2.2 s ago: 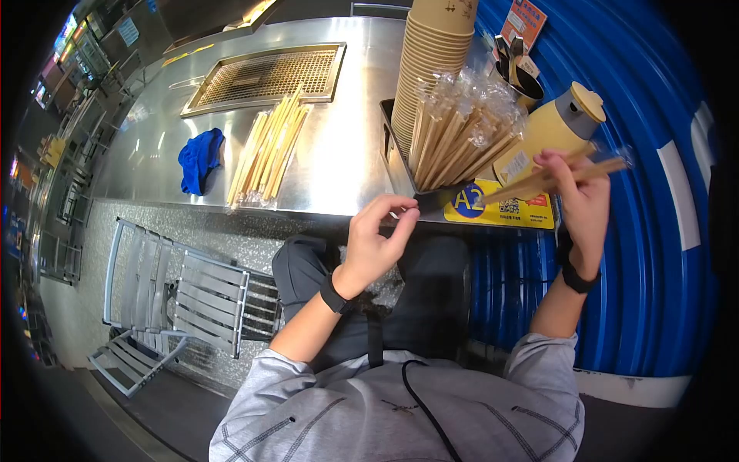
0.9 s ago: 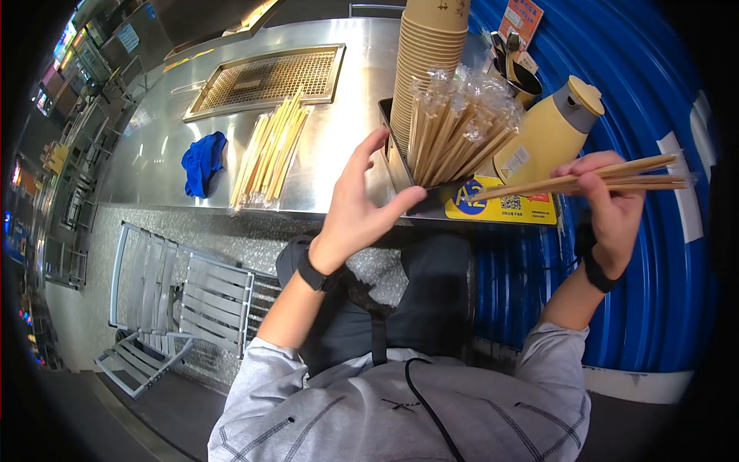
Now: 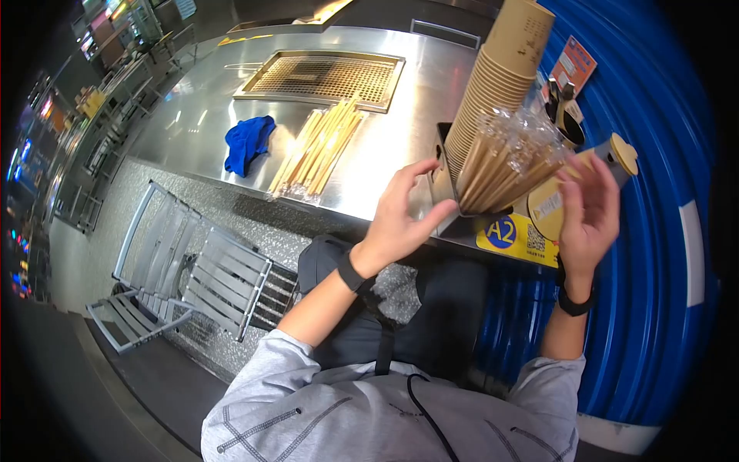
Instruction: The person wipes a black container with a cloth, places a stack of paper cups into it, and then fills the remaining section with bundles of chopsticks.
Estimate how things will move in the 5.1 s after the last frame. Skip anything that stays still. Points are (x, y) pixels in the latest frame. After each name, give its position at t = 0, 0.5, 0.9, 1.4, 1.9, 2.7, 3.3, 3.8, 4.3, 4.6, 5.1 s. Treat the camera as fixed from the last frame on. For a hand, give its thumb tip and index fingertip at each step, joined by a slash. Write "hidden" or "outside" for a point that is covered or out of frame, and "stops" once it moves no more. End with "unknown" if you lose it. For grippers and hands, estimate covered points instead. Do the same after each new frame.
bundle of wrapped chopsticks: hidden (335, 140) (338, 146) (473, 219) (574, 242) (535, 187) hidden hidden hidden hidden hidden
bundle of wrapped chopsticks: hidden hidden hidden hidden hidden (321, 144) (327, 143) (357, 152) (440, 244) (439, 244) (430, 253)
left hand: (448, 202)/(434, 162) (327, 178)/(320, 173) (330, 178)/(323, 178) (427, 277)/(427, 271) (391, 237)/(381, 206) (322, 181)/(306, 176) (319, 172)/(307, 170) (339, 223)/(333, 223) (402, 309)/(396, 299) (386, 291)/(390, 292) (398, 306)/(391, 302)
right hand: (564, 185)/(577, 155) (532, 199)/(538, 190) (532, 234)/(538, 224) (477, 290)/(484, 243) (590, 239)/(579, 240) (538, 192)/(544, 163) (547, 186)/(556, 143) (465, 271)/(476, 229) (435, 261)/(429, 239) (426, 260)/(421, 236) (410, 283)/(404, 256)

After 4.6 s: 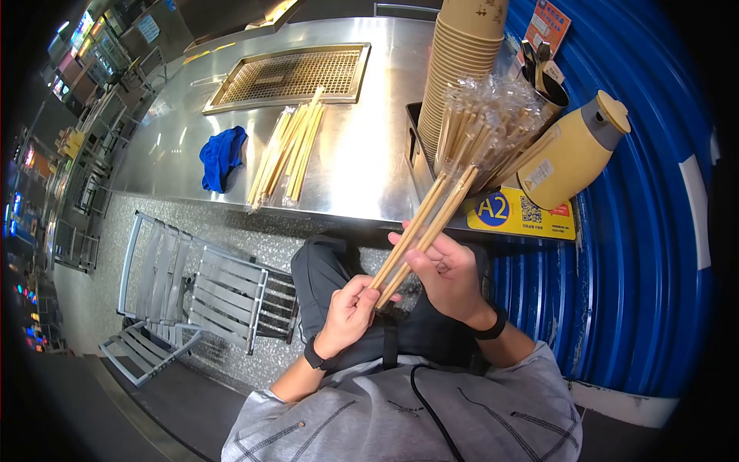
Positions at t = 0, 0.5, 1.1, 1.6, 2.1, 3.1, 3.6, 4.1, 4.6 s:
bundle of wrapped chopsticks: (423, 234) (416, 245) (606, 182) (526, 143) (536, 147) hidden hidden hidden hidden
left hand: (376, 290)/(381, 290) (391, 304)/(384, 300) (438, 202)/(401, 130) (469, 196)/(438, 139) (468, 197)/(440, 142) (457, 196)/(441, 138) (451, 194)/(437, 128) (312, 177)/(293, 160) (304, 176)/(296, 176)
right hand: (410, 255)/(402, 229) (398, 280)/(388, 252) (594, 182)/(596, 162) (495, 175)/(490, 160) (598, 112)/(604, 32) (508, 117)/(487, 31) (503, 114)/(479, 27) (489, 120)/(473, 86) (490, 124)/(482, 85)

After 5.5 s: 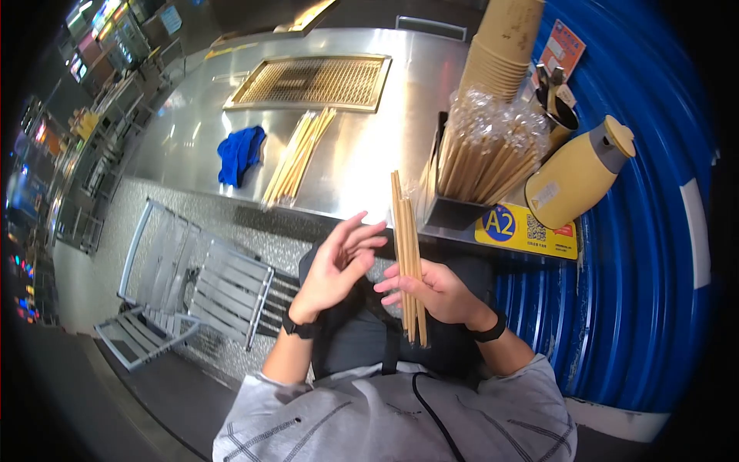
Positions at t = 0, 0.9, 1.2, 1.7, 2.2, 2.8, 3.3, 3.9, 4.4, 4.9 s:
bundle of wrapped chopsticks: (409, 263) (398, 324) (399, 323) (420, 307) (561, 148) hidden hidden hidden hidden hidden
left hand: (372, 256)/(364, 211) (401, 296)/(397, 251) (400, 297)/(404, 255) (423, 290)/(421, 232) (481, 187)/(439, 99) (536, 157)/(565, 121) (517, 132)/(537, 113) (484, 183)/(423, 84) (389, 185)/(358, 143) (289, 185)/(284, 178)
right hand: (402, 278)/(387, 273) (393, 345)/(382, 344) (394, 346)/(384, 345) (404, 327)/(397, 327) (514, 168)/(507, 159) (503, 189)/(486, 181) (603, 153)/(587, 126) (651, 154)/(622, 51) (506, 129)/(508, 63) (450, 164)/(452, 105)

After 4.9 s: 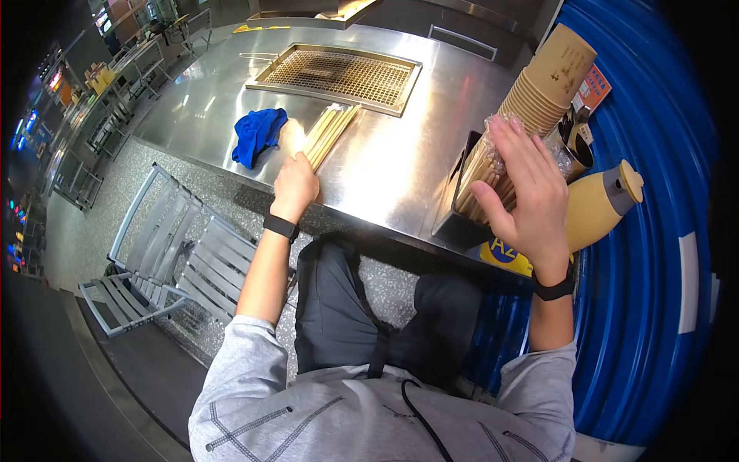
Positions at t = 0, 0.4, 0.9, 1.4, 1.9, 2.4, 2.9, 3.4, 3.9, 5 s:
bundle of wrapped chopsticks: (323, 139) (320, 142) (337, 126) (432, 233) (412, 242) (414, 257) (390, 334) (482, 292) (593, 189) hidden
left hand: (305, 173)/(301, 166) (312, 173)/(305, 168) (339, 180)/(337, 166) (400, 292)/(412, 275) (398, 280)/(411, 280) (398, 317)/(400, 309) (408, 281)/(415, 262) (455, 276)/(449, 198) (508, 224)/(479, 135) (503, 224)/(484, 145)
right hand: (481, 182)/(495, 127) (482, 179)/(496, 128) (483, 239)/(508, 200) (428, 249)/(413, 227) (415, 253)/(399, 234) (411, 273)/(401, 261) (382, 348)/(372, 339) (478, 289)/(471, 285) (584, 191)/(585, 173) (524, 179)/(522, 140)

